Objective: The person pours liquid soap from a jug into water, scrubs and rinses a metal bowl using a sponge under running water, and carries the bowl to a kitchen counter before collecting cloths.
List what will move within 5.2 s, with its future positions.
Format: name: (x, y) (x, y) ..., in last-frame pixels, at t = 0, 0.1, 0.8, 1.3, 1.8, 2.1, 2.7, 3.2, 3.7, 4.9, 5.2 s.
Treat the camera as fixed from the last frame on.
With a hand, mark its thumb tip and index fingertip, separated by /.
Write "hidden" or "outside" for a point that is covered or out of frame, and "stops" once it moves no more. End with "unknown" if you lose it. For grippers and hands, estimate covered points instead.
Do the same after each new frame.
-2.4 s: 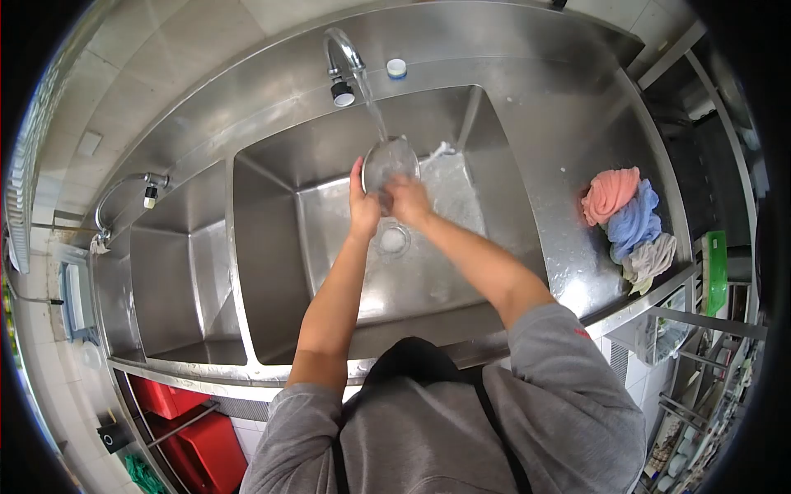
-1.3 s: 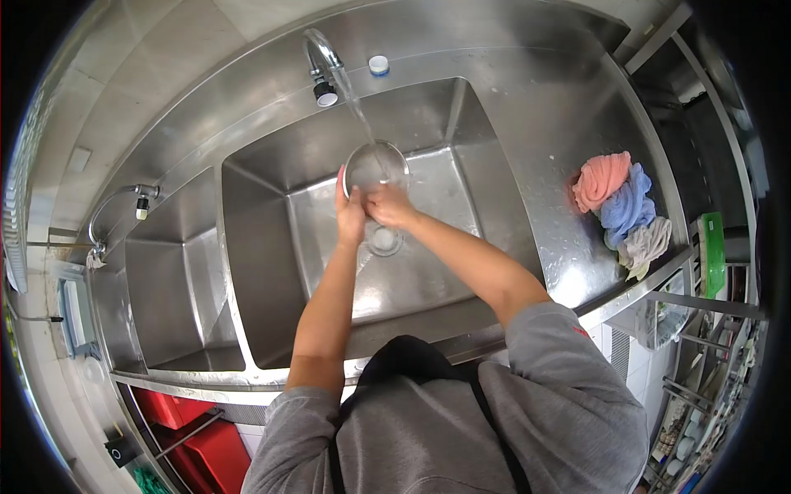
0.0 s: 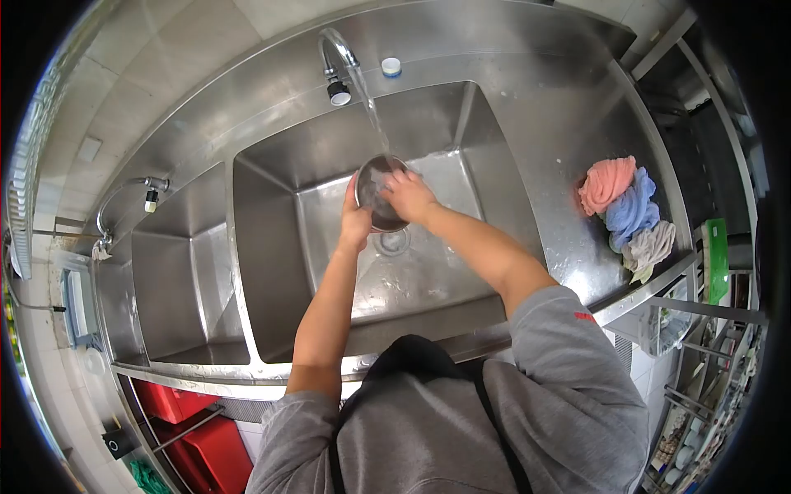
stainless steel bowl: (384, 193) (384, 188) (390, 178) (404, 185) (398, 211) (410, 230) (395, 233) (402, 224) (394, 226) (390, 165) (376, 151)
green and blue scrub sponge: hidden (379, 211) (433, 178) (413, 143) (397, 203) (399, 237) (393, 260) (381, 209) (388, 255) (384, 166) (376, 162)
left hand: (370, 213)/(358, 176) (366, 208)/(354, 173) (399, 203)/(397, 188) (375, 165)/(387, 180) (377, 211)/(378, 208) (392, 254)/(393, 241) (388, 259)/(395, 251) (396, 255)/(381, 235) (371, 243)/(384, 233) (380, 195)/(364, 171) (373, 180)/(354, 157)
right hand: (393, 205)/(388, 196) (382, 212)/(382, 205) (420, 173)/(429, 164) (413, 146)/(415, 142) (389, 226)/(390, 216) (398, 242)/(399, 231) (375, 233)/(380, 224) (374, 197)/(382, 193) (371, 241)/(372, 233) (370, 156)/(377, 146) (379, 167)/(373, 149)

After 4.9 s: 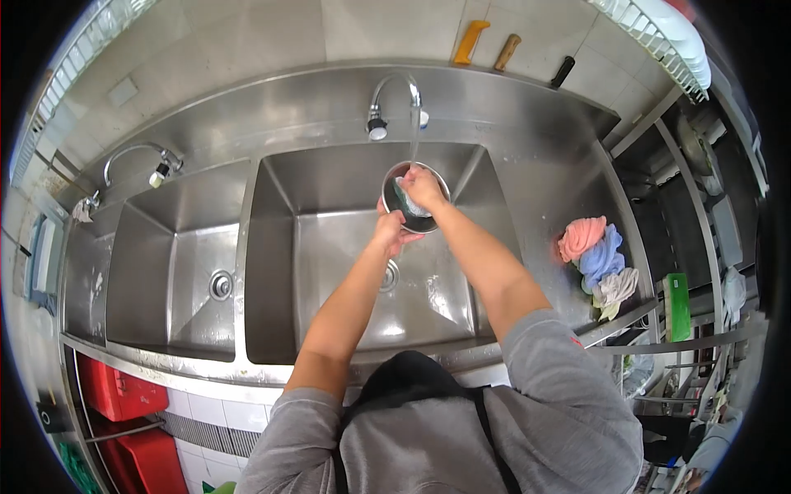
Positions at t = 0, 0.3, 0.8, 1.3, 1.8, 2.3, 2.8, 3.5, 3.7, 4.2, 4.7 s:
stainless steel bowl: (415, 196) (407, 182) (394, 184) (412, 199) (404, 202) (394, 202) (407, 196) (408, 191) (430, 189) stops
green and blue scrub sponge: (407, 198) (403, 191) (390, 213) (394, 202) (386, 203) (383, 222) (389, 225) (429, 212) (469, 212) (458, 209) (466, 204)
left hand: (404, 219)/(390, 198) (402, 205)/(384, 183) (372, 185)/(378, 187) (396, 222)/(385, 192) (390, 226)/(373, 195) (378, 225)/(369, 186) (385, 219)/(384, 179) (410, 163)/(409, 157) (411, 161)/(414, 149) (429, 166)/(418, 146) (428, 162)/(421, 145)
right hand: (397, 187)/(403, 179) (405, 197)/(402, 181) (407, 224)/(391, 211) (394, 207)/(392, 196) (385, 205)/(385, 195) (381, 225)/(378, 214) (386, 234)/(385, 210) (438, 222)/(434, 211) (468, 202)/(471, 199) (440, 209)/(454, 200) (442, 206)/(462, 197)

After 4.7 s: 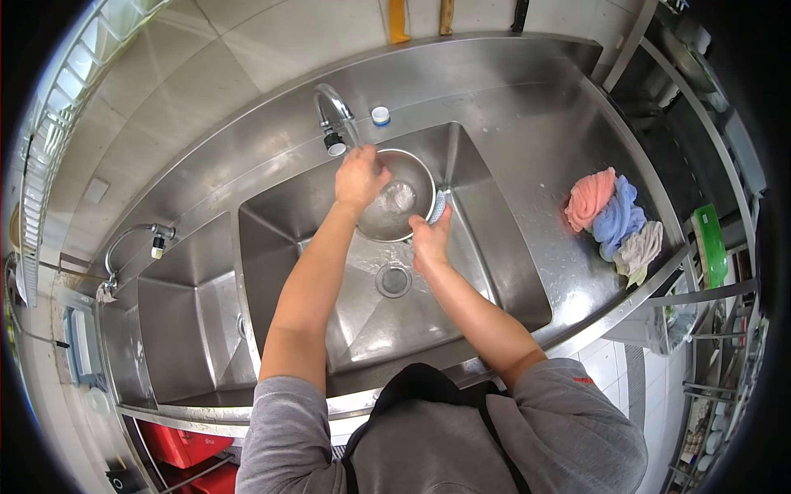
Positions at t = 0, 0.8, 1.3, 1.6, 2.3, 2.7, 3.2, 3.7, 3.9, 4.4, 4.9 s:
stainless steel bowl: (394, 195) (393, 196) (390, 196) (396, 195) (375, 204) (377, 204) (392, 183) (372, 192) (375, 200) (373, 192) (389, 201)
green and blue scrub sponge: (439, 206) (437, 208) (432, 208) (443, 206) (376, 231) (361, 232) (422, 129) (381, 157) (383, 163) (399, 183) (341, 167)
left hand: (386, 170)/(374, 154) (385, 171)/(370, 153) (378, 170)/(369, 155) (367, 169)/(366, 163) (350, 193)/(347, 182) (348, 198)/(343, 185) (381, 142)/(377, 155) (354, 166)/(354, 187) (350, 174)/(357, 195) (377, 183)/(372, 181) (371, 181)/(374, 178)
right hand: (411, 218)/(434, 198) (410, 218)/(431, 199) (408, 219)/(431, 197) (424, 202)/(439, 208) (376, 222)/(372, 214) (370, 240)/(361, 215) (403, 141)/(419, 125) (380, 165)/(378, 163) (385, 160)/(383, 161) (389, 182)/(399, 167) (329, 149)/(338, 146)

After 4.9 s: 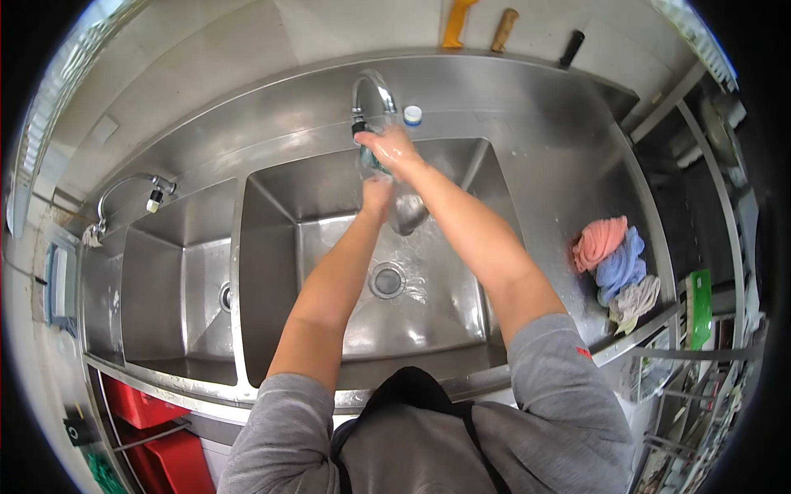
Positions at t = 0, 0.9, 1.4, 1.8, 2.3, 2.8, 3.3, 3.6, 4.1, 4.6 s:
stainless steel bowl: (407, 204) (359, 259) (289, 331) (127, 413) (129, 438) (110, 446) (88, 408) (68, 382) (66, 328) (100, 311)
green and blue scrub sponge: (371, 159) (394, 155) (430, 303) (352, 244) (234, 231) (113, 243) (85, 287) (62, 273) (62, 273) hidden
left hand: (392, 179)/(396, 177) (333, 255)/(340, 256) (256, 335)/(272, 325) (135, 428)/(131, 413) (134, 445)/(132, 441) (114, 449)/(112, 448) (92, 414)/(91, 412) (72, 388)/(70, 385) (73, 345)/(72, 341) (91, 311)/(95, 308)
right hand: (361, 137)/(370, 137) (376, 178)/(378, 140) (396, 322)/(405, 308) (289, 272)/(302, 267) (152, 284)/(171, 266) (69, 303)/(72, 288) (53, 322)/(57, 320) (46, 319)/(49, 313) (78, 333)/(81, 329) (102, 386)/(107, 385)

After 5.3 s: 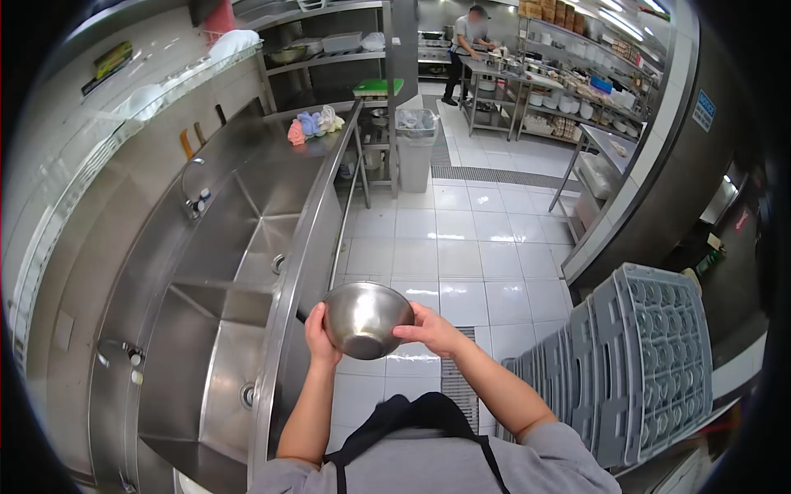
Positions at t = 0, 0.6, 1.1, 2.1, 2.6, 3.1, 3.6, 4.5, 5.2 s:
stainless steel bowl: (367, 320) (523, 320) (529, 214) (533, 129) (521, 73) (513, 58) hidden hidden hidden
left hand: (321, 306)/(330, 303) (471, 151)/(462, 138) (390, 211)/(388, 213) (461, 134)/(458, 136) (465, 99)/(462, 101) (482, 116)/(481, 119) (510, 127)/(511, 130) (500, 144)/(501, 149) (395, 131)/(390, 135)
right hand: (399, 329)/(391, 311) (518, 316)/(525, 319) (530, 212)/(534, 215) (534, 130)/(535, 132) (523, 77)/(523, 77) (512, 60)/(512, 59) (470, 79)/(467, 77) (445, 112)/(442, 115) (380, 106)/(374, 109)

